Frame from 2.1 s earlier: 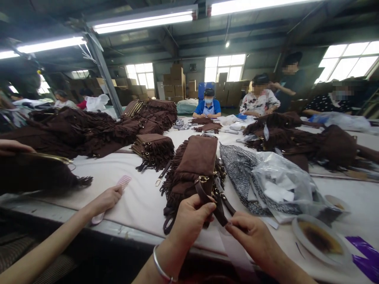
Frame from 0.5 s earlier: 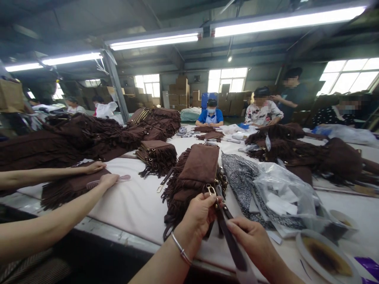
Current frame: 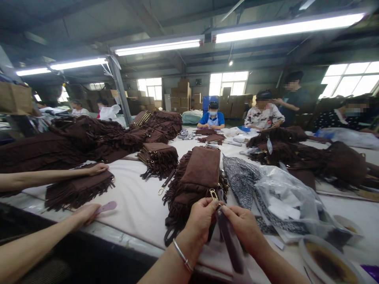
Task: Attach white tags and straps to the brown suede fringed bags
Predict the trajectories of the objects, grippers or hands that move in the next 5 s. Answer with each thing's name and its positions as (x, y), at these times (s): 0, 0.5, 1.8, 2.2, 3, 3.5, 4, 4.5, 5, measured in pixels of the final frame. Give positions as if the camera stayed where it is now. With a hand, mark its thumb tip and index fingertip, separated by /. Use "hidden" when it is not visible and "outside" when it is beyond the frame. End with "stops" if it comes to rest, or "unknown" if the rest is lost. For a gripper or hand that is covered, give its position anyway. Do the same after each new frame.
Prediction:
translucent white wrapping sleeve: (230, 241) (228, 235) (215, 210) (195, 202) (208, 210) (210, 211) (209, 209) (208, 200) (207, 197)
left hand: (221, 201)/(219, 203) (214, 205)/(218, 210) (223, 222)/(216, 220) (192, 198)/(196, 205) (215, 220)/(213, 228) (207, 202)/(214, 211) (211, 200)/(216, 209) (210, 208)/(211, 220) (209, 215)/(209, 223)
right hand: (222, 207)/(219, 216) (218, 197)/(217, 208) (209, 180)/(210, 186) (210, 178)/(216, 188) (217, 193)/(219, 203) (209, 192)/(212, 203) (208, 196)/(212, 205) (217, 193)/(215, 191) (207, 210)/(202, 212)

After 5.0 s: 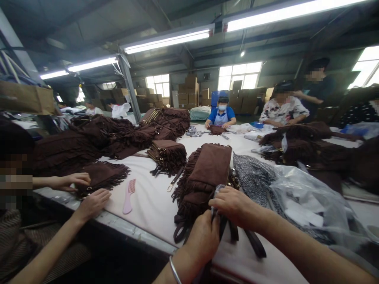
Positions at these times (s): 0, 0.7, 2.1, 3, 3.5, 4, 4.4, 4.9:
left hand: (221, 216)/(220, 224) (218, 209)/(221, 222) unknown
right hand: (218, 211)/(212, 212) (220, 214)/(214, 216) (378, 259)/outside (213, 213)/(223, 224) (219, 219)/(222, 229) (219, 215)/(218, 219) (221, 213)/(222, 221) (221, 212)/(218, 217)

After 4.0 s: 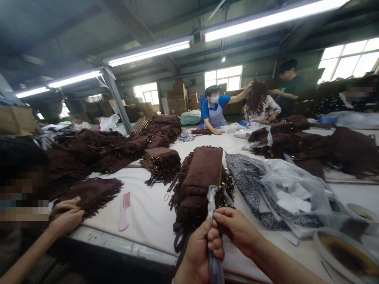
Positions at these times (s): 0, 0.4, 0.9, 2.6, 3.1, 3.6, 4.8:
brown suede fringed bag with wrist strap: (203, 170) (202, 171) (200, 172) (196, 186) (205, 156) (211, 133) (211, 133)
left hand: (212, 217)/(215, 226) (220, 224)/(217, 238) unknown
right hand: (214, 216)/(214, 220) (215, 214)/(218, 222) (215, 213)/(213, 219) (215, 190)/(221, 191) unknown

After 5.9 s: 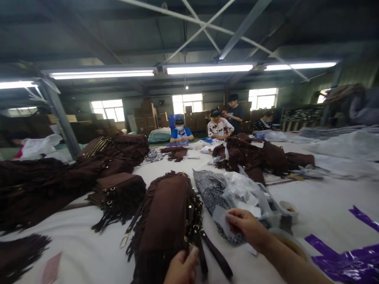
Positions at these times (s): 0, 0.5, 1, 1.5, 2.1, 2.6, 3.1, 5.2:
brown suede fringed bag with wrist strap: (166, 209) (166, 213) (165, 212) (165, 211) (164, 211) (165, 212) (166, 214) (187, 212)
translucent white wrapping sleeve: (221, 219) (207, 263) (203, 272) outside outside (196, 279) (187, 263) (179, 275)
left hand: (197, 247)/(197, 256) (197, 253)/(194, 259) (203, 261)/(198, 258) (188, 247)/(192, 251) (187, 250)/(185, 270) (185, 251)/(189, 266) (182, 260)/(187, 267) (175, 270)/(179, 272)
right hand: (225, 215)/(224, 222) (205, 243)/(204, 263) (198, 254)/(204, 262) (202, 280)/outside (199, 278)/outside (189, 258)/(191, 268) (181, 237)/(186, 258) (173, 250)/(176, 262)

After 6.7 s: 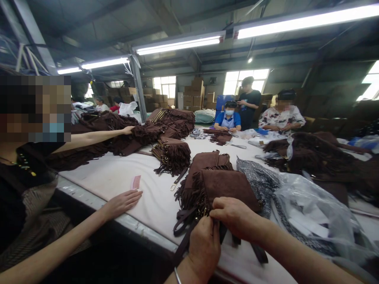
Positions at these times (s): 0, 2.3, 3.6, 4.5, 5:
brown suede fringed bag with wrist strap: (228, 190) hidden (231, 194) (232, 197) (233, 197)
translucent white wrapping sleeve: (214, 222) hidden (220, 225) (223, 230) (225, 229)
right hand: (218, 217)/(216, 223) outside (222, 220)/(231, 229) (226, 228)/(227, 237) (226, 224)/(226, 231)

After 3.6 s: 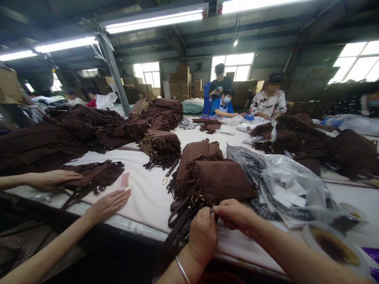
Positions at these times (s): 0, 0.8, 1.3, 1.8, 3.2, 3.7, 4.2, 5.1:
brown suede fringed bag with wrist strap: (222, 181) (223, 183) (224, 183) (226, 186) (213, 147) (205, 155) stops
translucent white wrapping sleeve: (213, 211) (216, 215) (218, 214) (216, 223) hidden (227, 174) stops
left hand: (213, 214)/(216, 220) (218, 212)/(219, 225) (221, 216)/(221, 226) (217, 219)/(221, 234) unknown
right hand: (214, 207)/(223, 215) (218, 214)/(220, 222) (218, 210)/(219, 217) (229, 200)/(223, 206) (226, 146)/(223, 137) (258, 215)/(255, 218) (329, 244)/(325, 241) (267, 199)/(262, 201)

